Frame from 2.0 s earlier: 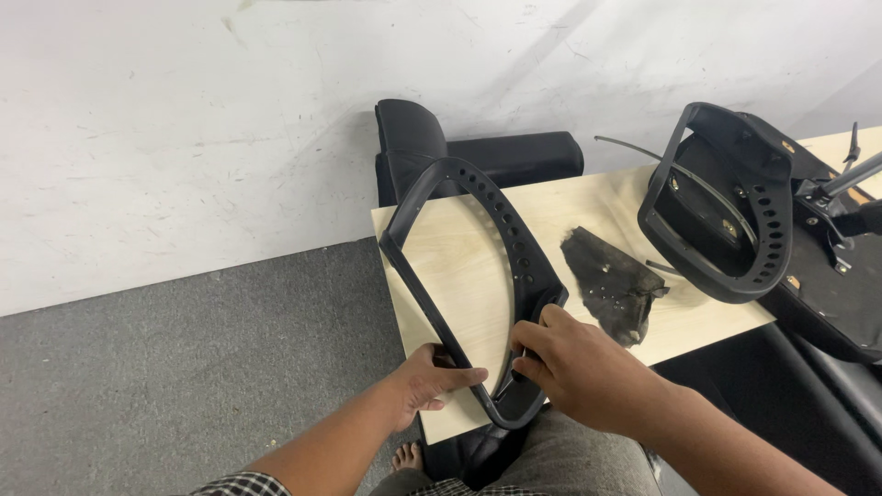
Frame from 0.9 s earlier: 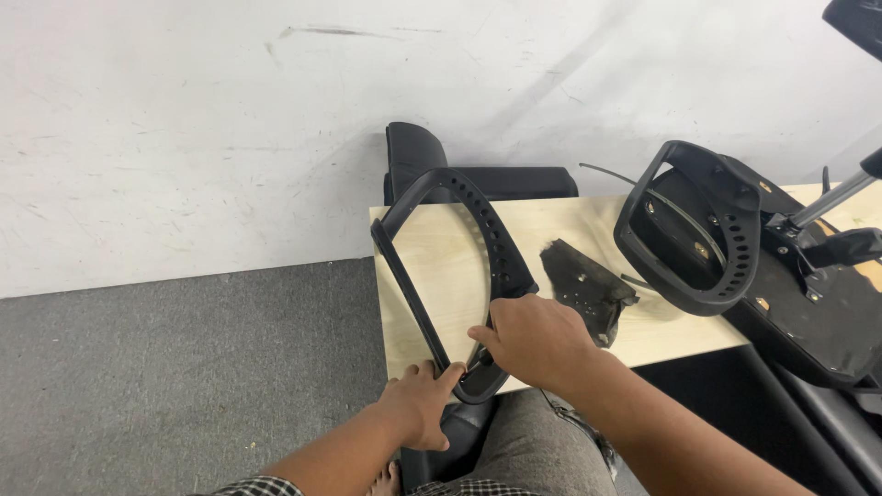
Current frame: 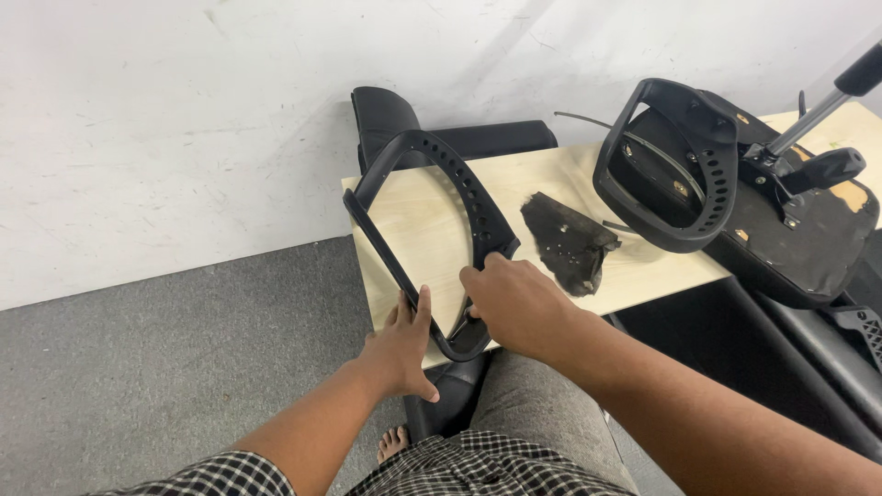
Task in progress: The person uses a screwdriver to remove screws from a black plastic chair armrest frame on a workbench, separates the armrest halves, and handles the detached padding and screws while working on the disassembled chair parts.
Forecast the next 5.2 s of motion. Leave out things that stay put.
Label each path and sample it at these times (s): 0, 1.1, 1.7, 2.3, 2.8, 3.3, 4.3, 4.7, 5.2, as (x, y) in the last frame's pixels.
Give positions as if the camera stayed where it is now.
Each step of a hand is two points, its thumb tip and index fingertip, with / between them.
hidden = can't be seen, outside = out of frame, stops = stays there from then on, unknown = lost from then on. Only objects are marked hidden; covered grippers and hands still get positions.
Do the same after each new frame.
left hand: (436, 405)/(423, 285) (466, 346)/(467, 323) (474, 352)/(477, 335) (470, 353)/(464, 343) (476, 349)/(466, 341) (460, 357)/(455, 353) (443, 398)/(456, 361) (449, 389)/(451, 353) (461, 374)/(440, 348)
right hand: (471, 312)/(482, 297) (467, 338)/(454, 303) (473, 343)/(465, 309) (447, 322)/(474, 323) (473, 321)/(461, 297) (447, 319)/(472, 307) (475, 353)/(457, 337) (481, 345)/(462, 330) (444, 333)/(483, 327)

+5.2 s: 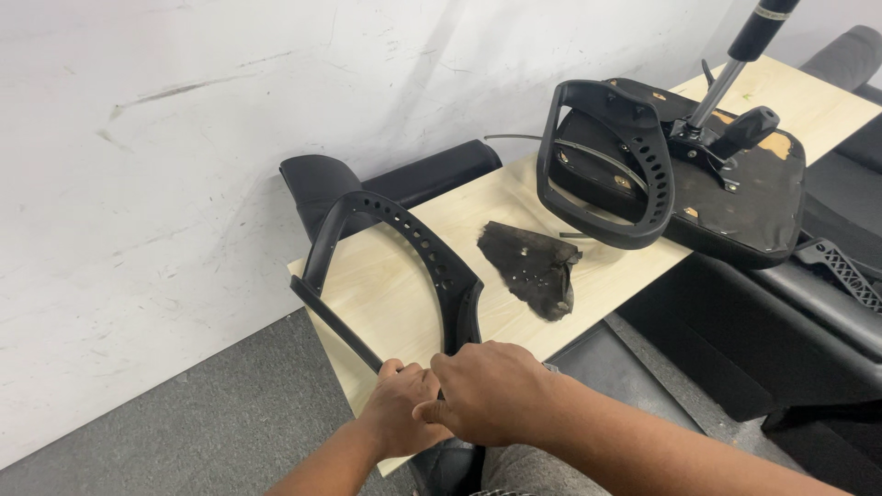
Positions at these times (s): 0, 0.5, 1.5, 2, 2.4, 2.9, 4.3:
black-handled screwdriver: hidden hidden hidden hidden hidden (435, 369) (465, 355)
left hand: (457, 431)/(430, 407) (461, 439)/(438, 410) (461, 446)/(450, 406) (462, 452)/(456, 400) (451, 406)/(448, 390) (451, 385)/(448, 385) (457, 430)/(429, 410)
right hand: (420, 416)/(460, 391) (450, 400)/(431, 371) (430, 399)/(438, 378) (441, 407)/(430, 391) (420, 394)/(421, 383) (432, 382)/(421, 357) (465, 345)/(469, 326)

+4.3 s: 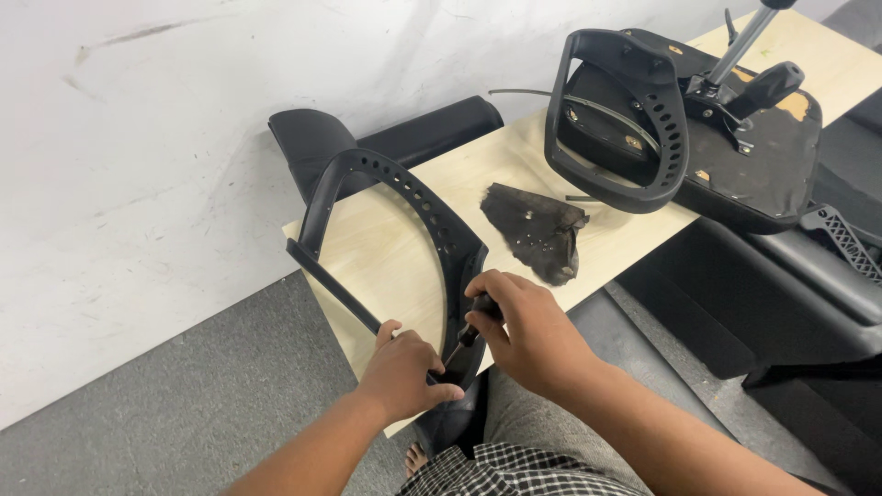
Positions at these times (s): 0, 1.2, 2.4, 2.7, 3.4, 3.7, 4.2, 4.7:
left hand: (461, 401)/(432, 382) (429, 368)/(439, 369) (439, 379)/(421, 386) (447, 424)/(426, 385) (442, 422)/(430, 384) (441, 424)/(430, 383) (425, 346)/(406, 333) (392, 340)/(393, 353)
right hand: (471, 320)/(475, 299) (447, 347)/(454, 330) (455, 350)/(465, 330) (455, 348)/(465, 326) (456, 345)/(466, 322) (459, 343)/(468, 321) stops

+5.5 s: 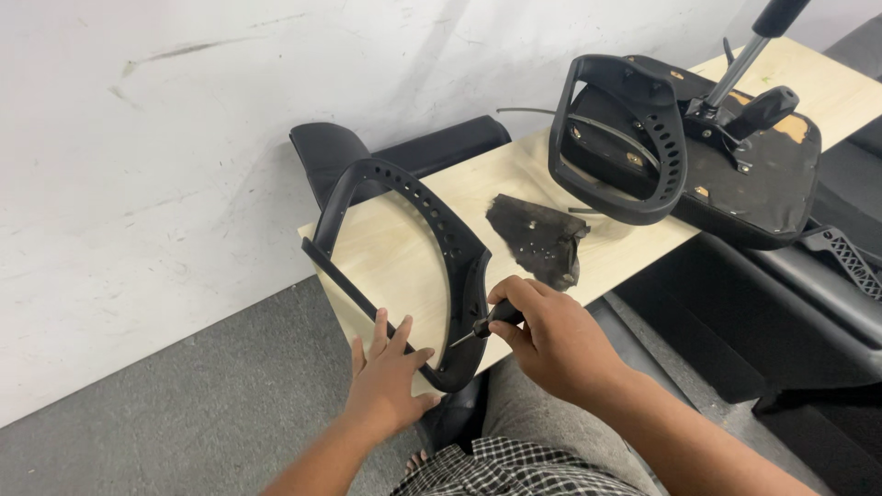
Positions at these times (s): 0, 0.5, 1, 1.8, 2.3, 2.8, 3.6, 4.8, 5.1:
black-handled screwdriver: (487, 324) (472, 339) (465, 344) (441, 343) (440, 344) (447, 333) (441, 345) (447, 354) (448, 359)
left hand: (435, 403)/(429, 350) (444, 416)/(412, 312) (436, 384)/(380, 296) (434, 385)/(383, 297) (437, 386)/(384, 297) (447, 390)/(389, 300) (440, 391)/(390, 299) (432, 401)/(393, 295) (431, 400)/(394, 295)
right hand: (492, 330)/(496, 301) (477, 346)/(481, 319) (473, 349)/(476, 323) (440, 337)/(455, 325) (431, 323)/(468, 327) (464, 321)/(443, 306) (424, 325)/(445, 315) (440, 339)/(468, 331) (449, 365)/(466, 354)

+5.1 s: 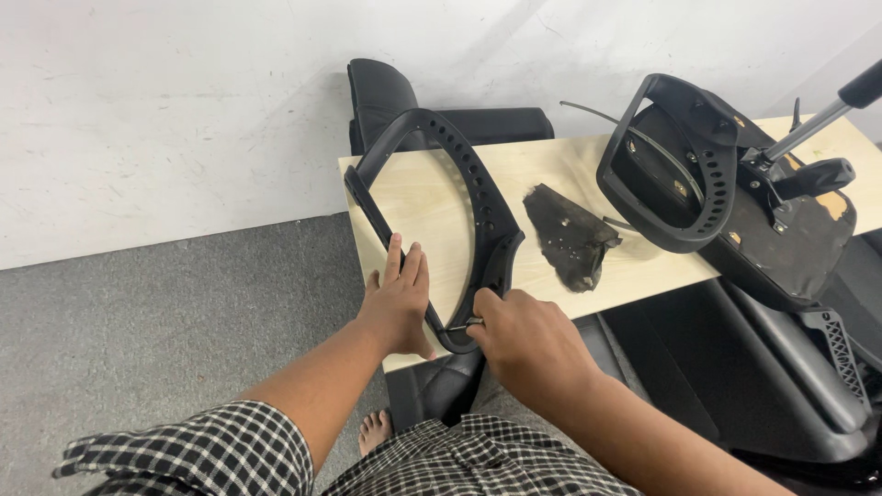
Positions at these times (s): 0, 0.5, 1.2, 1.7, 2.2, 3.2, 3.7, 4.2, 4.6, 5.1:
black-handled screwdriver: (473, 324) (476, 326) (473, 325) (471, 322) (477, 314) (477, 302) (493, 303) (497, 308) (497, 322) (496, 323)
left hand: (429, 366)/(421, 257) (427, 367)/(425, 262) (445, 363)/(437, 342) (444, 362)/(438, 342) (444, 364)/(438, 340) (441, 367)/(438, 340) (426, 353)/(434, 347) (455, 338)/(432, 344) (431, 327)/(436, 330) (437, 338)/(440, 334)
right hand: (472, 329)/(490, 324) (479, 319)/(511, 330) (471, 317)/(491, 314) (470, 310)/(497, 298) (480, 321)/(491, 304) (490, 317)/(479, 305) (524, 306)/(506, 308) (521, 322)/(520, 314) (517, 343)/(522, 338) (516, 348)/(523, 339)

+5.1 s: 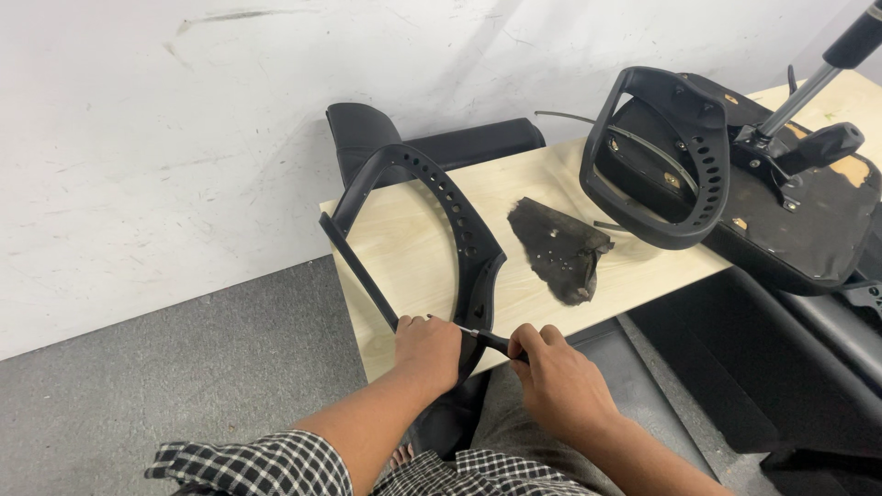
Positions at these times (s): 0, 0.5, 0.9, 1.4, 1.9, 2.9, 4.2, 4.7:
left hand: (440, 359)/(444, 355) (439, 371)/(433, 360) (431, 371)/(429, 365) (430, 360)/(435, 352) (435, 369)/(436, 360) (456, 387)/(442, 379) (449, 396)/(447, 375) (446, 393)/(438, 355)
right hand: (513, 364)/(520, 354) (511, 362)/(519, 354) (508, 362)/(522, 348) (507, 360)/(521, 347) (507, 359)/(520, 347) (503, 348)/(517, 336) (493, 360)/(507, 344) (506, 359)/(514, 348)

